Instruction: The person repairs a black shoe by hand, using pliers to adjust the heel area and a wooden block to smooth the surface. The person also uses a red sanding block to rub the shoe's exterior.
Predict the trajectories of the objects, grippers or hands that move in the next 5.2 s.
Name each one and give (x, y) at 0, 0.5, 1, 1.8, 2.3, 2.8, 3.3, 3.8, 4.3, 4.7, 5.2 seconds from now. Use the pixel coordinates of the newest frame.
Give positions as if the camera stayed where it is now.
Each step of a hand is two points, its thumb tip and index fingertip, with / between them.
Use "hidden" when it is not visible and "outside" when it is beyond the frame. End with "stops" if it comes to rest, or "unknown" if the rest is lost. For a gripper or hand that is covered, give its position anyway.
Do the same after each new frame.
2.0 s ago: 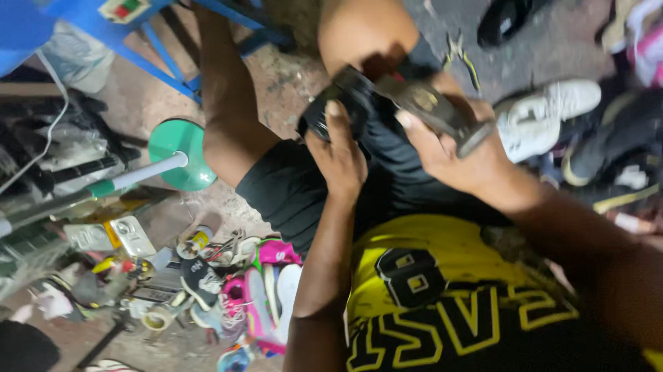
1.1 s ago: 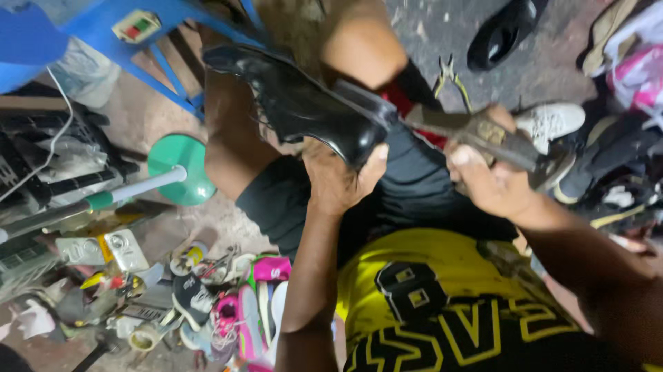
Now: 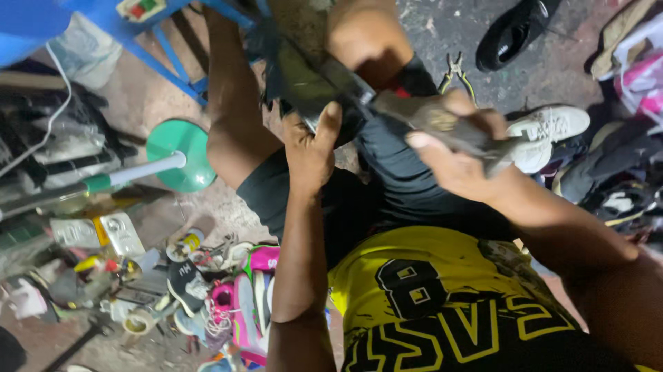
black leather dress shoe: (309, 83) (329, 69) (320, 78) (316, 95) (314, 90) (318, 99) (334, 96) (341, 95) (335, 71) stops
cobbler's hammer with wooden handle: (445, 124) (470, 147) (458, 138) (466, 177) (455, 157) (477, 189) (469, 179) (469, 130) (502, 152) (474, 158) (458, 147)
left hand: (336, 107)/(336, 114) (379, 106)/(378, 97) (377, 114)/(373, 106) (386, 143)/(380, 132) (379, 139)/(372, 129) (380, 148)/(377, 133) (391, 146)/(382, 128) (393, 148)/(386, 135) (375, 136)/(360, 138) (396, 128)/(388, 117) (398, 125)/(393, 104)
right hand: (415, 145)/(430, 135) (436, 147)/(455, 139) (431, 145)/(455, 136) (434, 177)/(458, 156) (425, 162)/(441, 133) (444, 190)/(464, 168) (430, 177)/(449, 154) (438, 142)/(459, 135) (461, 160)/(478, 153) (438, 158)/(458, 146) (444, 140)/(453, 133)

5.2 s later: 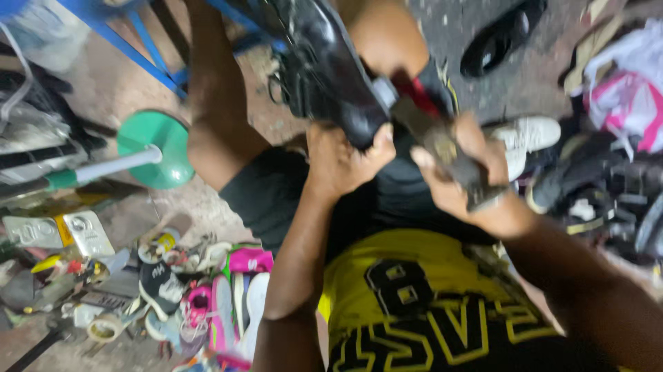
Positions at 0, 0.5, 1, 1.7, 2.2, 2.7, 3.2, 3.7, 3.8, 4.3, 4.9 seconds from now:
black leather dress shoe: (329, 70) (327, 76) (318, 67) (317, 75) (318, 76) (317, 77) (298, 72) (296, 75) (294, 73) (308, 69) (304, 76)
cobbler's hammer with wooden handle: (445, 151) (438, 144) (436, 136) (428, 122) (451, 146) (407, 103) (458, 136) (427, 132) (425, 134) (445, 122) (439, 139)
left hand: (391, 127)/(386, 106) (388, 135)/(378, 119) (384, 134)/(376, 115) (391, 138)/(379, 115) (388, 137)/(380, 124) (386, 138)/(375, 122) (331, 105)/(332, 110) (346, 106)/(345, 119) (344, 106)/(343, 115) (361, 110)/(359, 114) (358, 117)/(357, 115)
right hand: (433, 143)/(442, 136) (403, 141)/(426, 133) (405, 135)/(429, 132) (394, 128)/(412, 112) (419, 145)/(441, 135) (396, 123)/(415, 111) (426, 143)/(443, 132) (403, 139)/(424, 126) (398, 141)/(419, 128) (419, 136)/(434, 127) (411, 142)/(432, 135)

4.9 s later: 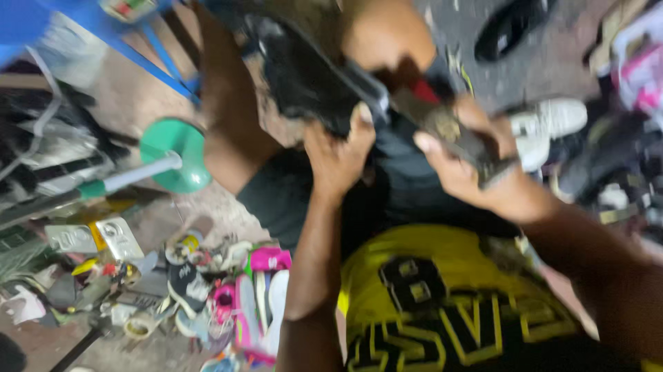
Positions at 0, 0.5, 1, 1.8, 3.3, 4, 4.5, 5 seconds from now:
black leather dress shoe: (306, 74) (305, 72) (306, 72) (275, 47) (350, 154) (351, 137) stops
cobbler's hammer with wooden handle: (448, 129) (439, 127) (425, 117) (496, 61) (536, 129) (438, 97) (420, 121) (401, 144)
left hand: (364, 112)/(362, 109) (359, 105)/(357, 104) (347, 99)/(349, 109) (276, 79)/(279, 58) (304, 146)/(324, 120) (318, 95)/(334, 83) (302, 89)/(326, 91) (298, 87)/(326, 94)
right hand: (419, 134)/(440, 125) (407, 131)/(430, 123) (404, 133)/(430, 124) (474, 82)/(487, 66) (504, 151)/(483, 145) (412, 125)/(406, 106) (394, 147)/(391, 128) (382, 155)/(381, 135)

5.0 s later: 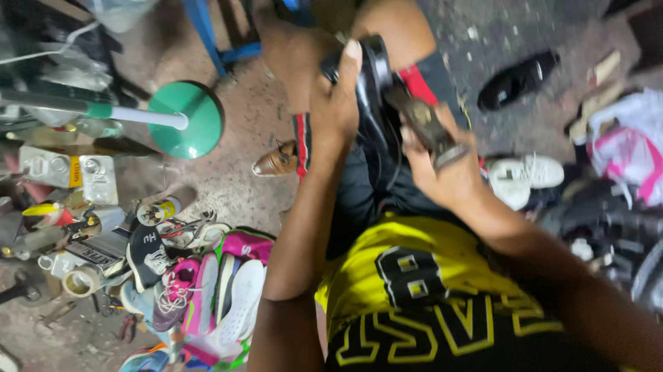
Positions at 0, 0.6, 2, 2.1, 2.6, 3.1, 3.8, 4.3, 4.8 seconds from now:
black leather dress shoe: (376, 114) (379, 113) (413, 146) (415, 147) (425, 148) (427, 149) (429, 149) (432, 153) (422, 151)
cobbler's hammer with wooden handle: (425, 122) (463, 44) (489, 132) (481, 139) (477, 162) (480, 155) (487, 177) (474, 154) (469, 179)
left hand: (349, 52)/(366, 71) (349, 56)/(363, 63) (400, 73)/(402, 105) (403, 78)/(408, 107) (413, 82)/(425, 89) (415, 81)/(427, 98) (418, 83)/(426, 104) (421, 90)/(427, 98) (410, 84)/(423, 104)
right hand: (406, 128)/(409, 111) (430, 62)/(427, 47) (468, 139)/(478, 130) (459, 143)/(474, 133) (457, 153)/(473, 147) (459, 154)/(476, 147) (463, 172)/(482, 169) (455, 143)/(472, 139) (452, 177)/(467, 169)

